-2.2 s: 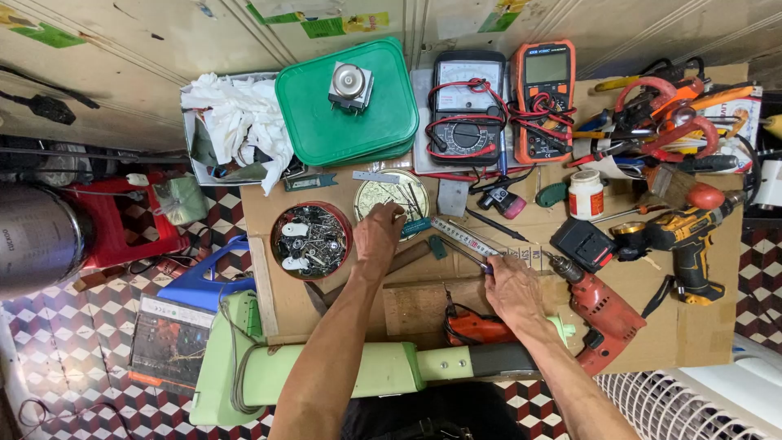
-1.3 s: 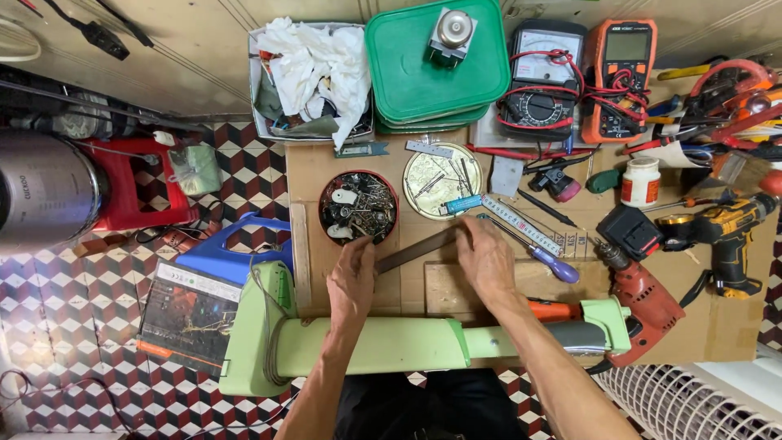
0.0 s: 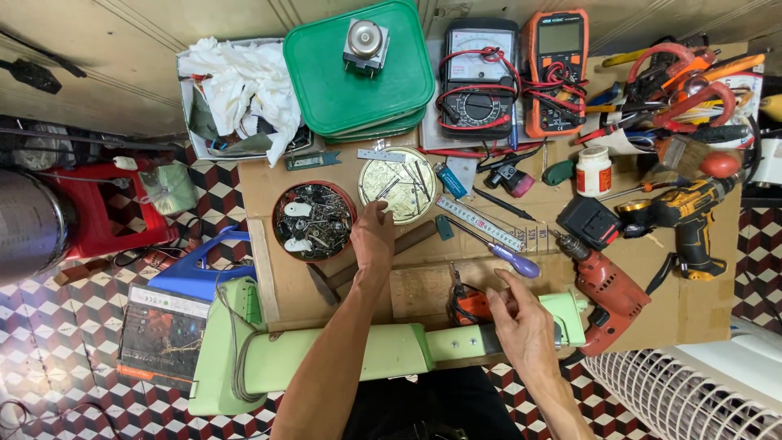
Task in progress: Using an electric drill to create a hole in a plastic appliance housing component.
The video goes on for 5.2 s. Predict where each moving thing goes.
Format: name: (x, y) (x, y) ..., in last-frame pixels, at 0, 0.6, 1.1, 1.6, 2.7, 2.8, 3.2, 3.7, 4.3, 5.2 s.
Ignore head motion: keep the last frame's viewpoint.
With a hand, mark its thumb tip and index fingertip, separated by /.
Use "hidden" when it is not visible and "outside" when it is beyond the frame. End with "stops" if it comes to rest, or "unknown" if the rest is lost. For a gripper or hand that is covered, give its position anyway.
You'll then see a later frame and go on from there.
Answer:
red corded electric drill: (610, 291) (610, 291) (610, 291) (610, 291) (616, 306) (632, 336) outside outside outside outside
light green plastic fan stand: (348, 356) (348, 356) (348, 356) (348, 356) (348, 356) (348, 356) (348, 356) (348, 356) (348, 356) (285, 367)
left hand: (389, 215)/(383, 204) (387, 205)/(378, 196) (392, 214)/(384, 211) (422, 280)/(419, 277) (516, 375)/(510, 362) (530, 366)/(520, 355) (573, 380)/(567, 375) (529, 380)/(524, 372) (523, 401)/(524, 397) (407, 384)/(426, 334)
right hand: (490, 298)/(500, 273) (486, 283)/(492, 254) (521, 352)/(529, 326) outside (630, 327)/(603, 330) (648, 360)/(621, 351) outside outside outside outside

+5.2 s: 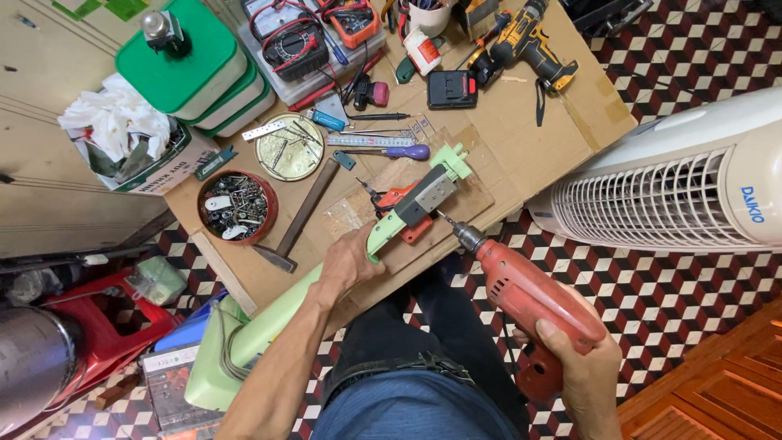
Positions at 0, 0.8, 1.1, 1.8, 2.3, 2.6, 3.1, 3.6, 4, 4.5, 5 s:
red corded electric drill: (535, 299) (446, 304) (442, 301) (439, 297) stops
light green plastic fan stand: (283, 313) (320, 291) stops
right hand: (545, 323)/(558, 292) (443, 332)/(475, 299) (440, 330)/(471, 298) (438, 326)/(468, 294) stops

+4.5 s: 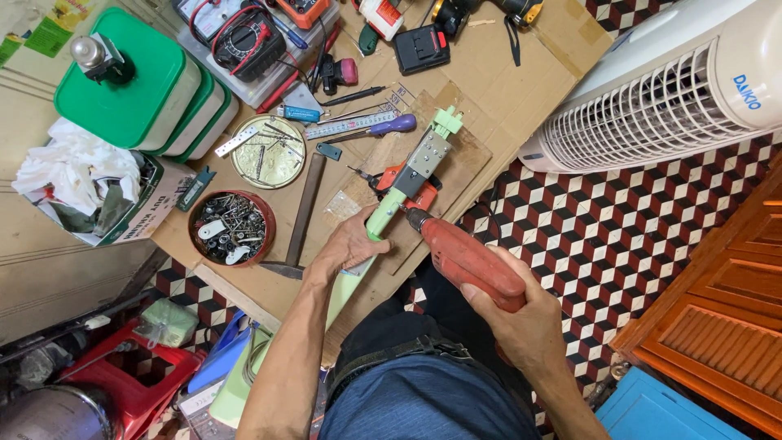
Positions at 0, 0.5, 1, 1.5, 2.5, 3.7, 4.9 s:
red corded electric drill: (470, 263) (471, 263) (468, 261) (456, 258) (467, 244) (451, 237) (454, 239)
light green plastic fan stand: (341, 290) (340, 289) (341, 287) (341, 286) (295, 318) (295, 318) (308, 315)
left hand: (391, 247)/(383, 206) (390, 247)/(383, 206) (390, 245)/(381, 204) (392, 242)/(381, 205) (397, 207)/(375, 214) (391, 221)/(375, 212) (394, 222)/(377, 204)
right hand: (468, 290)/(490, 251) (468, 291)/(492, 253) (464, 291)/(488, 247) (448, 291)/(476, 240) (466, 267)/(482, 235) (448, 263)/(464, 220) (448, 263)/(466, 222)

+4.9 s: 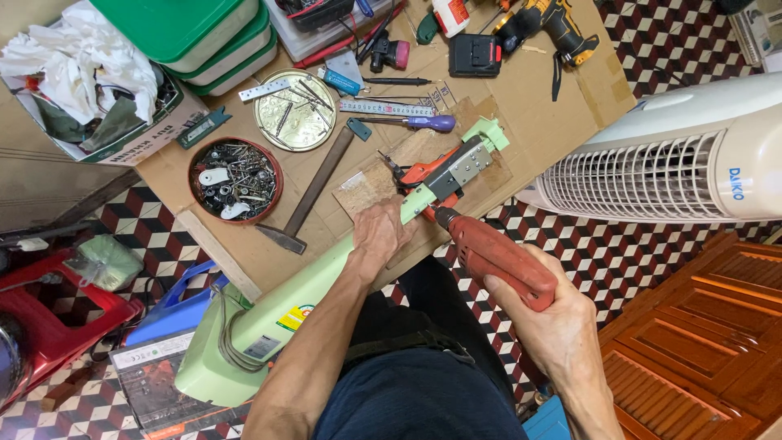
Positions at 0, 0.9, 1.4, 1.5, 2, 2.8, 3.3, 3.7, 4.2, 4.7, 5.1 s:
left hand: (414, 225)/(400, 203) (416, 224)/(400, 203) (417, 223)/(400, 206) (415, 224)/(400, 205) (416, 224)/(400, 204) (416, 225)/(401, 204) (414, 222)/(401, 211) (416, 222)/(400, 209) (423, 224)/(402, 209) (431, 219)/(403, 211) (423, 217)/(402, 210)
right hand: (492, 283)/(513, 247) (490, 281)/(516, 244) (482, 281)/(506, 252) (482, 284)/(504, 252) (478, 279)/(499, 246) (480, 280)/(503, 242) (485, 289)/(505, 243) (497, 285)/(519, 245) (500, 297)/(523, 255) stops

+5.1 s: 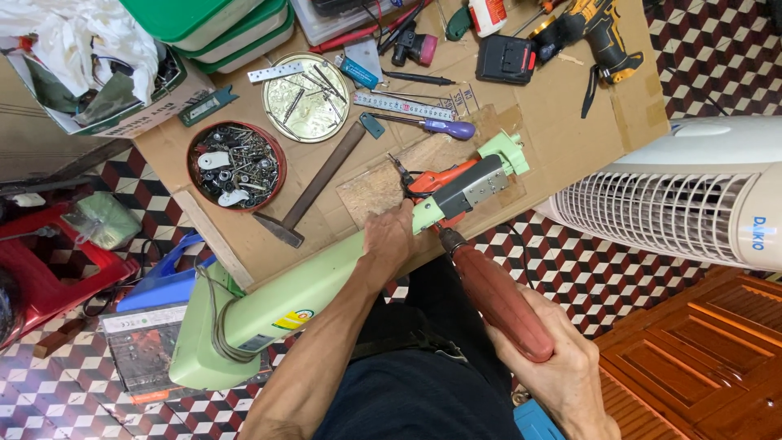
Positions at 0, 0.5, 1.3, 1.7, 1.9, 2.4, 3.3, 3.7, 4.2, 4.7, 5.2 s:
red corded electric drill: (500, 299) (502, 298) (521, 285) (529, 285) (526, 287) (532, 283) (528, 289) (520, 288) (516, 290) (515, 294) (519, 298)
right hand: (493, 331)/(513, 291) (493, 328)/(517, 285) (519, 307)/(535, 275) (535, 319)/(533, 297) (523, 326)/(530, 302) (554, 321)/(541, 291) (540, 317)/(535, 291) (514, 317)/(527, 296) (509, 320)/(535, 290) (506, 327)/(534, 291) (512, 333)/(538, 292)

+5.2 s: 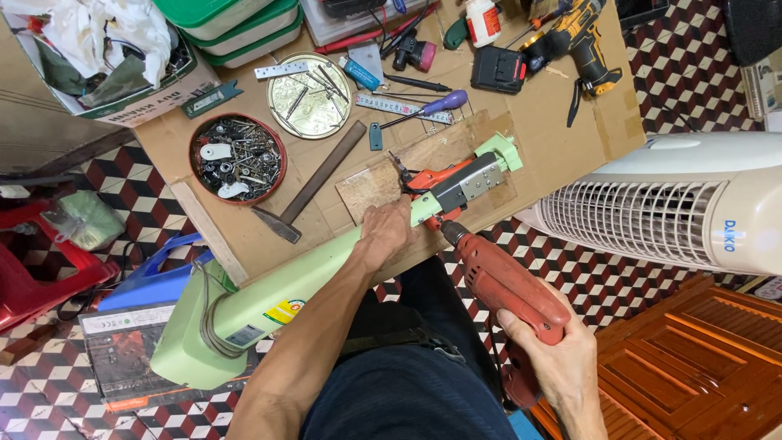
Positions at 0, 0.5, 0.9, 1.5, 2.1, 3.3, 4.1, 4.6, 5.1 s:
red corded electric drill: (510, 286) (508, 285) (492, 294) (459, 308) (448, 304) (453, 301) (462, 298) stops
light green plastic fan stand: (299, 286) (299, 284) (297, 281) (318, 262) (343, 281) (336, 283) (336, 286) (302, 269) (306, 267)
left hand: (414, 232)/(404, 211) (416, 230)/(405, 212) (418, 228)/(405, 211) (395, 237)/(390, 218) (392, 240)/(385, 218) (391, 241)/(385, 218) (390, 241)/(384, 219) (386, 238)/(385, 222) (393, 237)/(387, 222)
right hand: (503, 318)/(527, 282) (504, 315)/(522, 289) (480, 323)/(506, 288) (444, 346)/(487, 298) (435, 348)/(468, 295) (438, 341)/(475, 292) (443, 333)/(486, 285) stops

